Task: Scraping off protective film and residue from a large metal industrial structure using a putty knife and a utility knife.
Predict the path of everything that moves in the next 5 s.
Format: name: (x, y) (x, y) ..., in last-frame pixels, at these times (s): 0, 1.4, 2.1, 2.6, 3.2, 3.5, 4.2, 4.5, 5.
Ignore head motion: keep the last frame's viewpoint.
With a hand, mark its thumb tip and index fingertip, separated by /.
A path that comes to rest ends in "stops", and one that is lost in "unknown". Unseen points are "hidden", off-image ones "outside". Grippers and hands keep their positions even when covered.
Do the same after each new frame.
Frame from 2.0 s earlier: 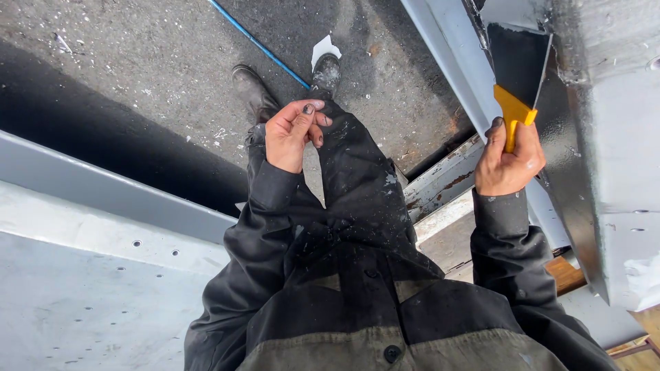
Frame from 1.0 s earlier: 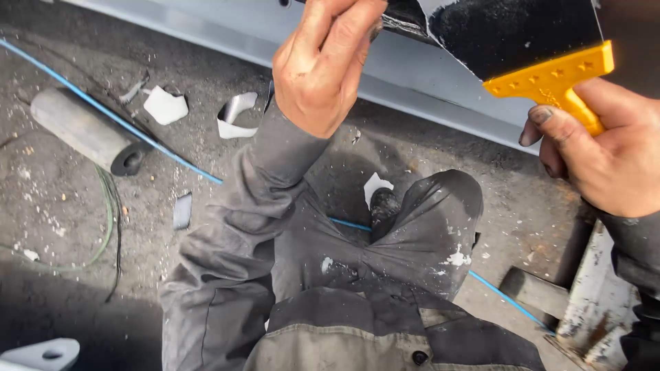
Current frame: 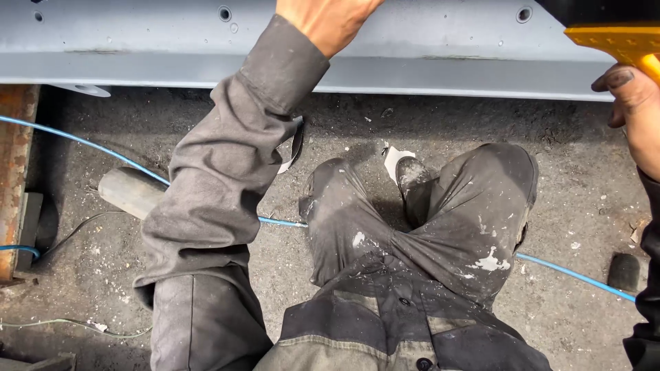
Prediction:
putty knife with yellow handle: (619, 26) (421, 0) (364, 4) (411, 26) (456, 46) (279, 31) (388, 22) (406, 15) (361, 25)
right hand: (618, 66)/(594, 86) (440, 31)/(432, 24) (382, 26)/(365, 13) (201, 51)/(206, 55) (474, 79)/(468, 66) (302, 34)/(295, 32) (401, 60)/(397, 60) (407, 59)/(402, 61) (386, 51)/(383, 55)

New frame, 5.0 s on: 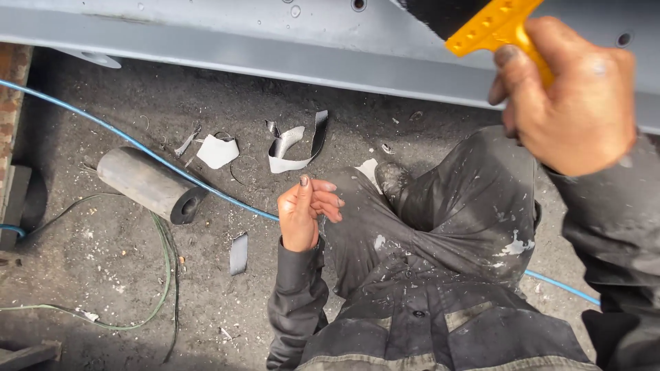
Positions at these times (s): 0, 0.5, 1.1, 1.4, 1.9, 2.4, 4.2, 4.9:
putty knife with yellow handle: (487, 14) (494, 18) (501, 22) (461, 10) (431, 7) outside hidden (586, 17)
left hand: (301, 180)/(330, 191) (278, 197)/(312, 198) (322, 192)/(322, 177) (282, 193)/(290, 182) (300, 182)/(302, 159) (277, 190)/(290, 177) (239, 156)/(252, 155) (251, 149)/(265, 148)

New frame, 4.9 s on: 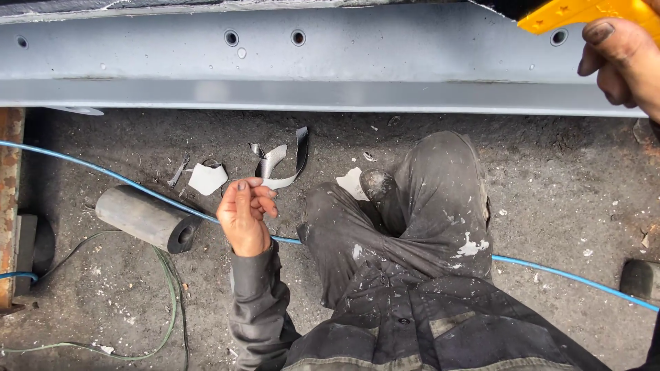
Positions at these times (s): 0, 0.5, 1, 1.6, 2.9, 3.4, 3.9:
putty knife with yellow handle: (562, 10) outside outside outside outside outside outside
left hand: (240, 187)/(254, 183) (250, 167)/(270, 166) (254, 139)/(277, 145) (312, 113)/(320, 119) (249, 181)/(267, 178) (209, 193)/(207, 184) (239, 189)/(256, 182)
right hand: (568, 39)/(565, 69) outside/(592, 26) outside outside outside unknown

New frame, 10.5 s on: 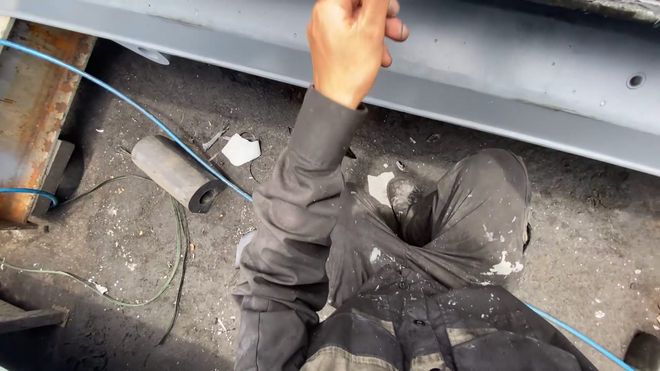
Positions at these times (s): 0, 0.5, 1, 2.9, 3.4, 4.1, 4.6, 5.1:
putty knife with yellow handle: hidden hidden (602, 10) hidden hidden (519, 46) (488, 28) outside
torn white film piece: hidden (391, 90) hidden (305, 177) stops
left hand: outside/(388, 7) (378, 100)/(377, 102) (332, 151)/(340, 140) (378, 123)/(392, 129) (325, 135)/(344, 143) (413, 137)/(418, 114) (276, 42)/(306, 45) outside

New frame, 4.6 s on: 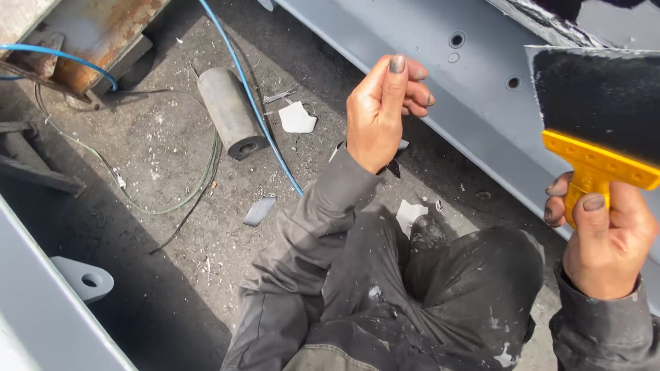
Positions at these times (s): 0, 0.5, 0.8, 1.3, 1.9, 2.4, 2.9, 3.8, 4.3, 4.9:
putty knife with yellow handle: (600, 142) outside hidden outside outside outside outside outside outside outside
left hand: (397, 70)/(420, 79) outside outside outside outside outside outside outside outside/(251, 7) outside
right hand: (584, 191)/(586, 159) outside unknown

